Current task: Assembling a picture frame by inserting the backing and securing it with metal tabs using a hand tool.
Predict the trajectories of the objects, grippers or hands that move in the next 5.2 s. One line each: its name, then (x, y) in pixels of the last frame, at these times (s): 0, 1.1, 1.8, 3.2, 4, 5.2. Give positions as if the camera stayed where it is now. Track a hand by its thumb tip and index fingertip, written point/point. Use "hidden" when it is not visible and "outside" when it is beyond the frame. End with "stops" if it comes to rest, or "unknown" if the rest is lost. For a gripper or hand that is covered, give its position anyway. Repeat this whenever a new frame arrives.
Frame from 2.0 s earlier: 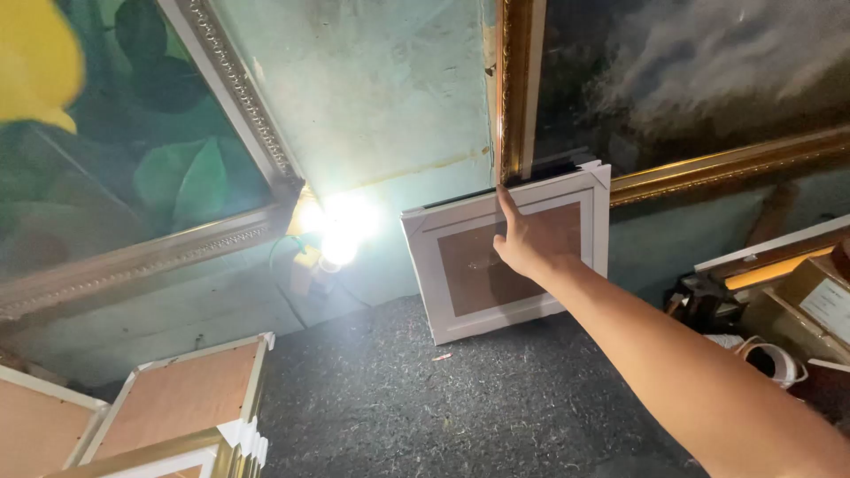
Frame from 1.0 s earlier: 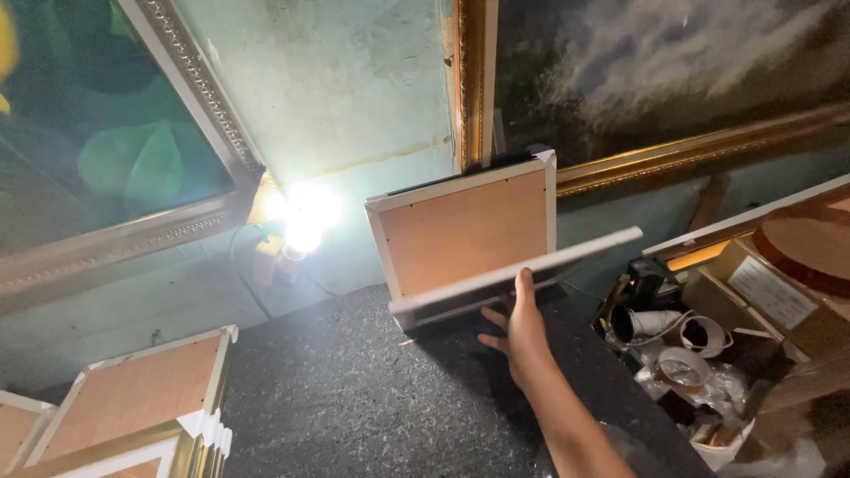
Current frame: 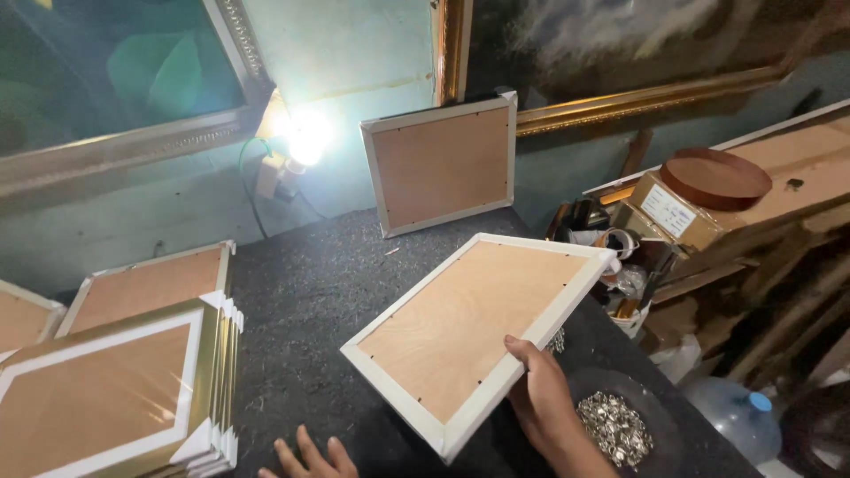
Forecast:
white picture frame with wooden backing: (470, 328) (402, 440) (393, 424) stops
small metal hanger tab: hidden hidden hidden (621, 415) hidden (511, 460)
right hand: (511, 343)/(508, 346) (466, 411)/(464, 402) (474, 436)/(479, 394) (633, 422)/(623, 416) (574, 361)/(563, 353) (549, 376)/(537, 371)

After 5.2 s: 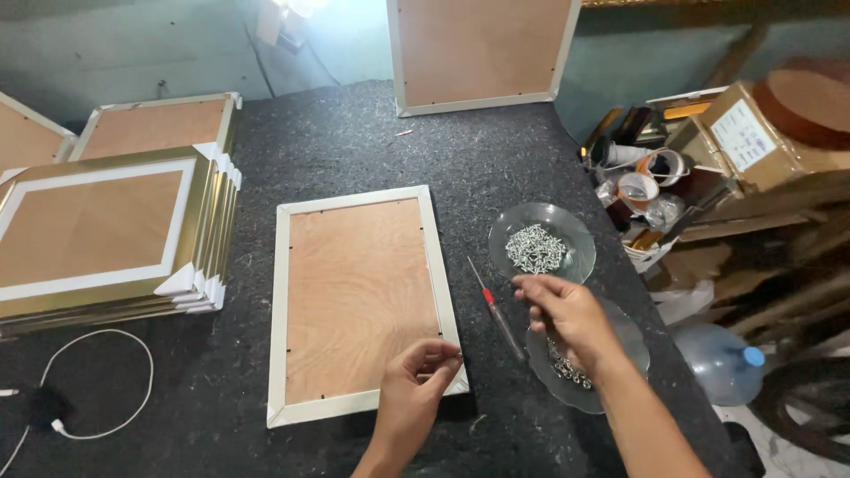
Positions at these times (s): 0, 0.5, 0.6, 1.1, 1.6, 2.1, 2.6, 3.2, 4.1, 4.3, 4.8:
small metal hanger tab: (460, 353) (452, 369) (453, 371) (448, 379) (441, 378) (430, 374) (425, 379) (428, 381) (421, 368) (416, 371) (417, 379)
small silver screw: (515, 283) (463, 363) (461, 368) (455, 379) (447, 375) (436, 367) (436, 371) (437, 373) (429, 363) stops
left hand: (460, 360)/(461, 356) (449, 373)/(447, 375) (450, 378)/(452, 376) (446, 384)/(449, 380) (441, 385)/(441, 383) (430, 383)/(428, 383) (419, 383)/(421, 387) (421, 385)/(420, 388) (412, 374)/(414, 376) (408, 377)/(412, 379) (411, 381)/(413, 385)
right hand: (524, 286)/(515, 279) (480, 359)/(465, 362) (476, 366)/(461, 362) (464, 386)/(459, 374) (452, 381)/(450, 374) (440, 376)/(440, 369) (439, 374)/(431, 380) (442, 372)/(438, 362) (431, 375)/(437, 375) stops

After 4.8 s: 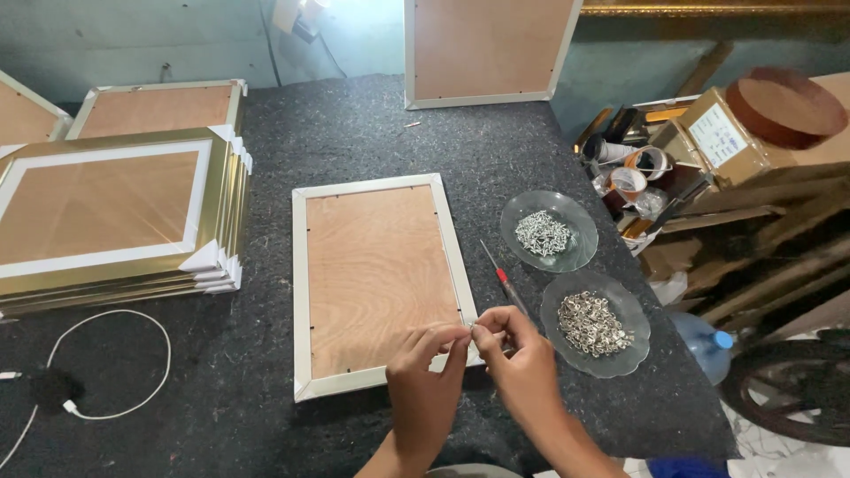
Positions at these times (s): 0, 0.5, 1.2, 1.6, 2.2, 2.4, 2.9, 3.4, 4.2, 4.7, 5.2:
screwdriver with red collar: (503, 278) (503, 278) (503, 278) (506, 279) (511, 306) (502, 315) (493, 319) (496, 318) (483, 257) (476, 250) (474, 253)
small metal hanger tab: (470, 332) (474, 335) (467, 329) (446, 326) (462, 285) (460, 284) (459, 285) (462, 282) (462, 278) stops
small silver screw: (473, 327) (476, 333) (470, 326) (447, 323) (464, 285) (462, 284) (461, 285) (465, 282) (465, 277) stops
left hand: (463, 334)/(467, 336) (469, 336)/(471, 341) (460, 338)/(463, 336) (443, 332)/(446, 328) (456, 287)/(461, 286) (458, 285)/(462, 285) (457, 285)/(461, 284) (457, 286)/(463, 283) (457, 280)/(459, 277) (454, 278)/(456, 274) (458, 286)/(452, 280)
right hand: (480, 330)/(478, 334) (483, 327)/(480, 340) (494, 315)/(497, 312) (502, 321)/(507, 298) (531, 345)/(522, 311) (534, 348)/(510, 317) (526, 353)/(503, 321) (528, 345)/(511, 321) (503, 263)/(493, 255) (488, 253)/(484, 251) (475, 241)/(501, 229)

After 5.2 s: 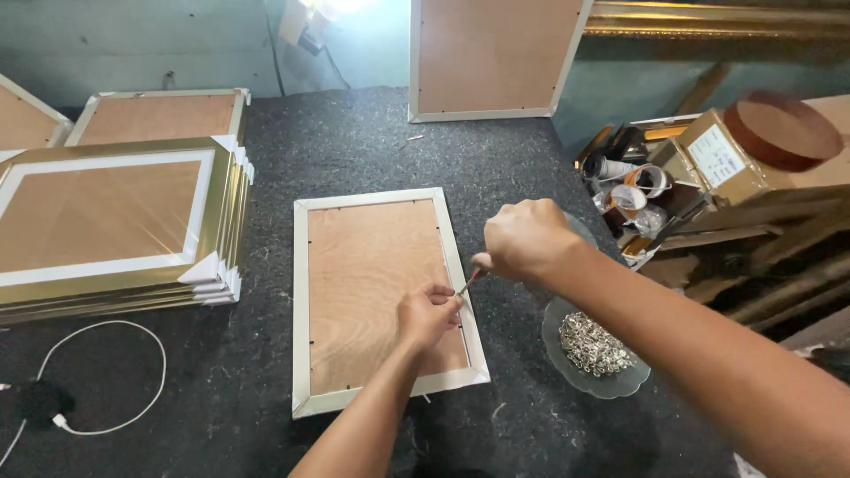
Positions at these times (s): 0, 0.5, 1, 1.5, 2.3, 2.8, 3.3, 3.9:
right hand: (479, 260)/(505, 248) (479, 248)/(500, 253) (473, 255)/(478, 272) (482, 269)/(491, 276) (476, 245)/(497, 248) (478, 244)/(495, 255) (476, 261)/(483, 272) (479, 255)/(487, 269)

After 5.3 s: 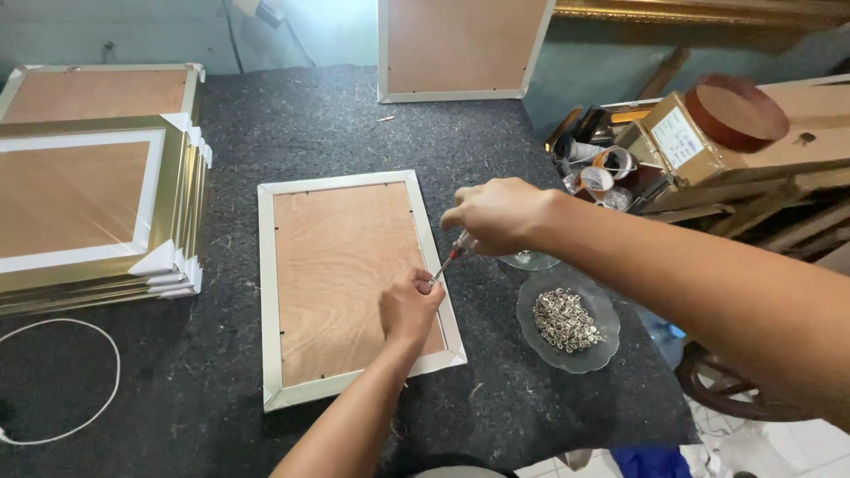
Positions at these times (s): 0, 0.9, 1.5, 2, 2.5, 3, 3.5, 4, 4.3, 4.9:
right hand: (472, 244)/(453, 232) (443, 233)/(458, 243) (439, 245)/(454, 260) (447, 238)/(460, 249) (449, 258)/(451, 267) (458, 249)/(449, 257) (456, 250)/(440, 235) (449, 240)/(473, 220) (450, 247)/(447, 258) (441, 251)/(443, 255)

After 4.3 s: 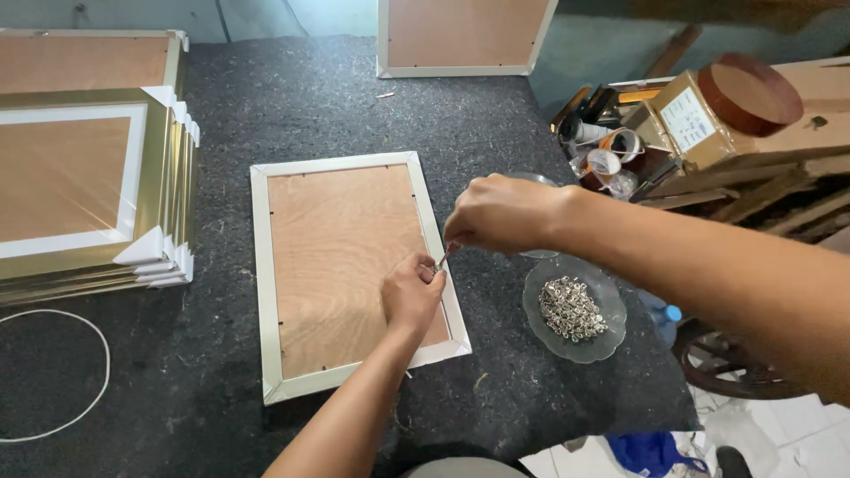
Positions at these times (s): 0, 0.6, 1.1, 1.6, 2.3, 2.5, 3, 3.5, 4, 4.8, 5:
right hand: (458, 235)/(454, 247) (449, 239)/(451, 243) (472, 220)/(467, 237) (469, 212)/(458, 229) (468, 223)/(458, 249) (452, 243)/(455, 248) (469, 222)/(459, 244) (454, 235)/(457, 226) (463, 238)/(460, 224) (449, 233)/(469, 224) (454, 231)/(467, 244)

